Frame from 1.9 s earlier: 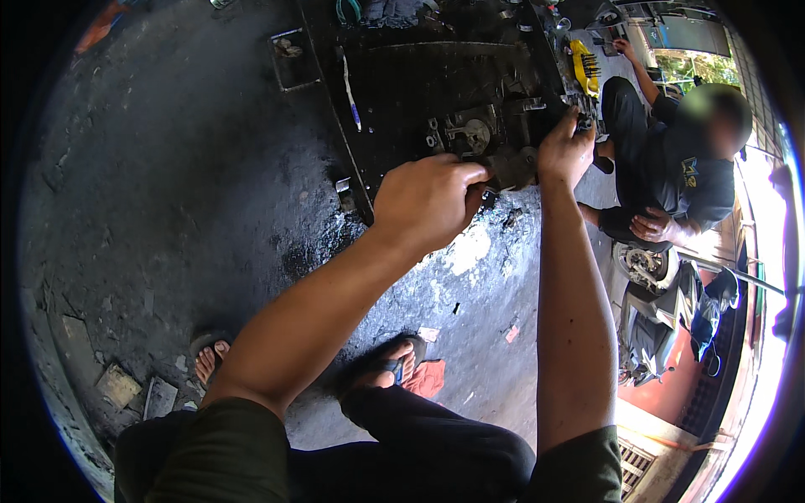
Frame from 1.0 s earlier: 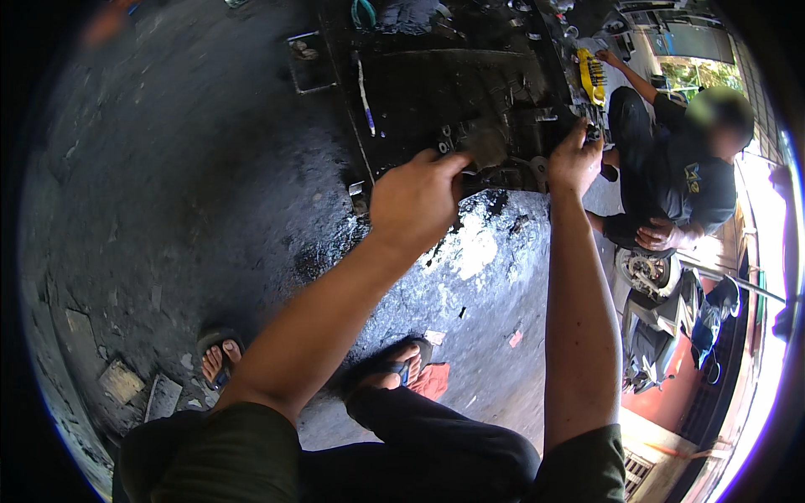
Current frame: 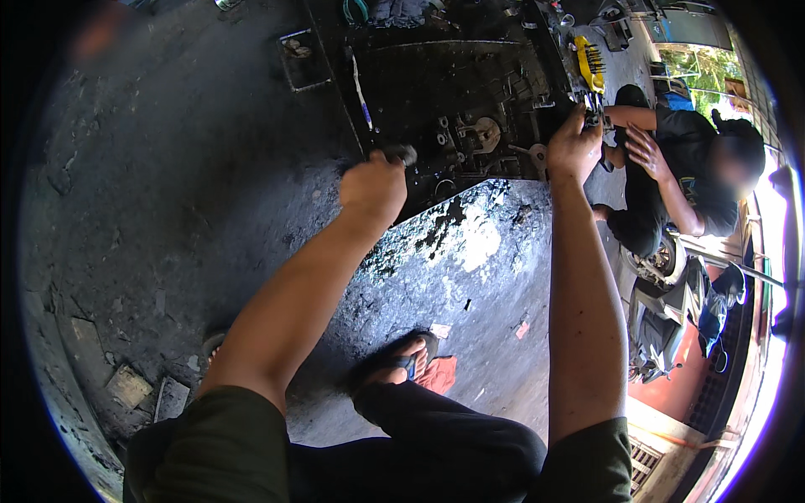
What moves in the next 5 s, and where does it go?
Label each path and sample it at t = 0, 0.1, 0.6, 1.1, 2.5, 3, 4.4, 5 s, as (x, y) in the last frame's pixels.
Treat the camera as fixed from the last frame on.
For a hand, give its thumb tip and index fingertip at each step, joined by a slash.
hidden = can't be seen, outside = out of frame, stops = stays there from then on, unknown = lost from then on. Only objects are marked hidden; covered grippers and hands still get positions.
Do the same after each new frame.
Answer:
paintbrush with yellow-tipped handle: (394, 157) (408, 170) (459, 174) (483, 184) (426, 123) (409, 156) hidden (400, 154)
left hand: (390, 176)/(394, 164) (406, 180)/(410, 167) (451, 180)/(449, 172) (460, 197)/(456, 187) (412, 156)/(432, 142) (391, 171)/(393, 169) (444, 158)/(442, 149) (373, 150)/(383, 151)
right hand: (578, 105)/(585, 115) (578, 104)/(590, 111) (579, 107)/(591, 112) (579, 104)/(590, 111) (577, 106)/(595, 112) (581, 112)/(594, 113) (590, 127)/(596, 120) (572, 116)/(589, 119)

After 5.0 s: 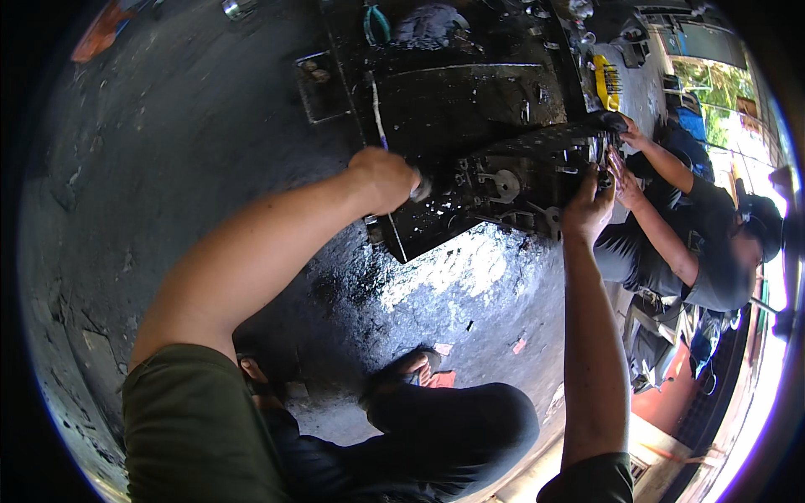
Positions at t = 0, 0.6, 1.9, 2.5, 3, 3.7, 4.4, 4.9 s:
paintbrush with yellow-tipped handle: (416, 187) (385, 185) stops
white and blue toothbrush: (377, 114) (357, 84) (462, 152) (462, 142) (459, 145) (437, 110) (462, 145) (462, 136)
left hand: (391, 185)/(399, 183) (385, 113)/(384, 105) (453, 142)/(459, 148) (454, 127)/(461, 130) (448, 142)/(455, 138) (433, 109)/(437, 102) (469, 149)/(460, 133) (458, 127)/(446, 115)
right hand: (589, 166)/(606, 166) (595, 166)/(607, 160) (591, 169)/(604, 163) (594, 171)/(605, 164) (593, 172)/(604, 163) (601, 170)/(610, 163) (601, 173)/(605, 167) (599, 181)/(608, 165)

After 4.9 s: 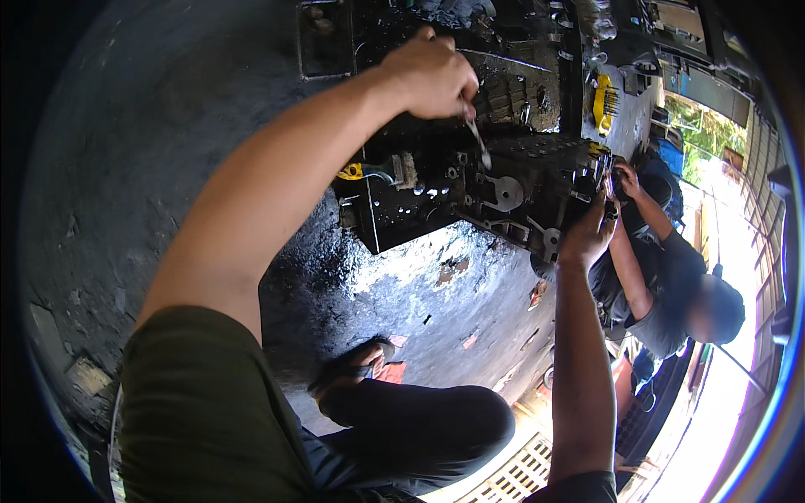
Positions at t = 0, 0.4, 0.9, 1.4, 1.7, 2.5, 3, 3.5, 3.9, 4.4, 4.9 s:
white and blue toothbrush: (474, 131) (487, 123) (517, 151) (529, 142) (533, 151) (558, 185) (527, 147) (490, 195) (484, 221) (465, 216) (484, 191)
left hand: (468, 118)/(456, 102) (466, 112)/(457, 95) (516, 156)/(502, 130) (526, 138)/(516, 115) (532, 140)/(523, 119) (561, 163)/(562, 139) (523, 140)/(513, 118) (474, 185)/(451, 178) (484, 229)/(474, 250) (461, 217)/(447, 224) (475, 188)/(456, 181)
right hand: (592, 205)/(603, 190) (594, 202)/(603, 187) (594, 197)/(601, 187) (591, 193)/(602, 191) (593, 193)/(600, 191) (596, 194)/(603, 191) (595, 193)/(596, 193) (595, 189)/(596, 190) (591, 179)/(592, 182) (585, 174)/(594, 175) (584, 173)/(592, 175)

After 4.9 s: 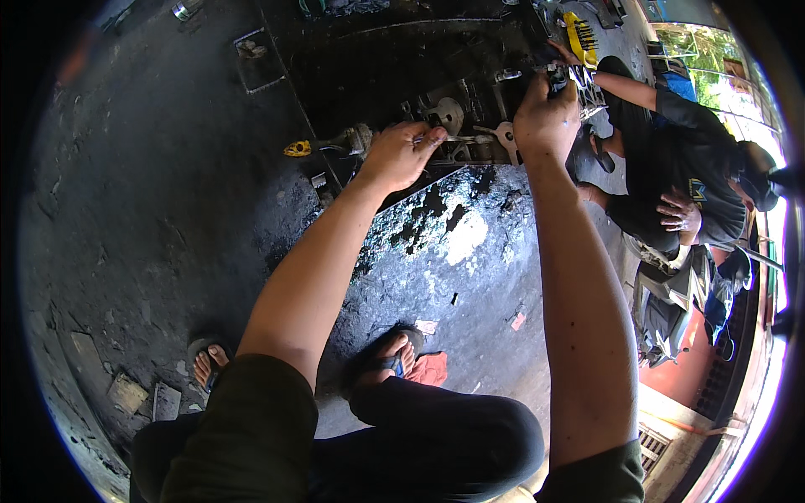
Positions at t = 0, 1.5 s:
white and blue toothbrush: (453, 138) (375, 113)
left hand: (437, 136)/(426, 140) (363, 112)/(343, 117)

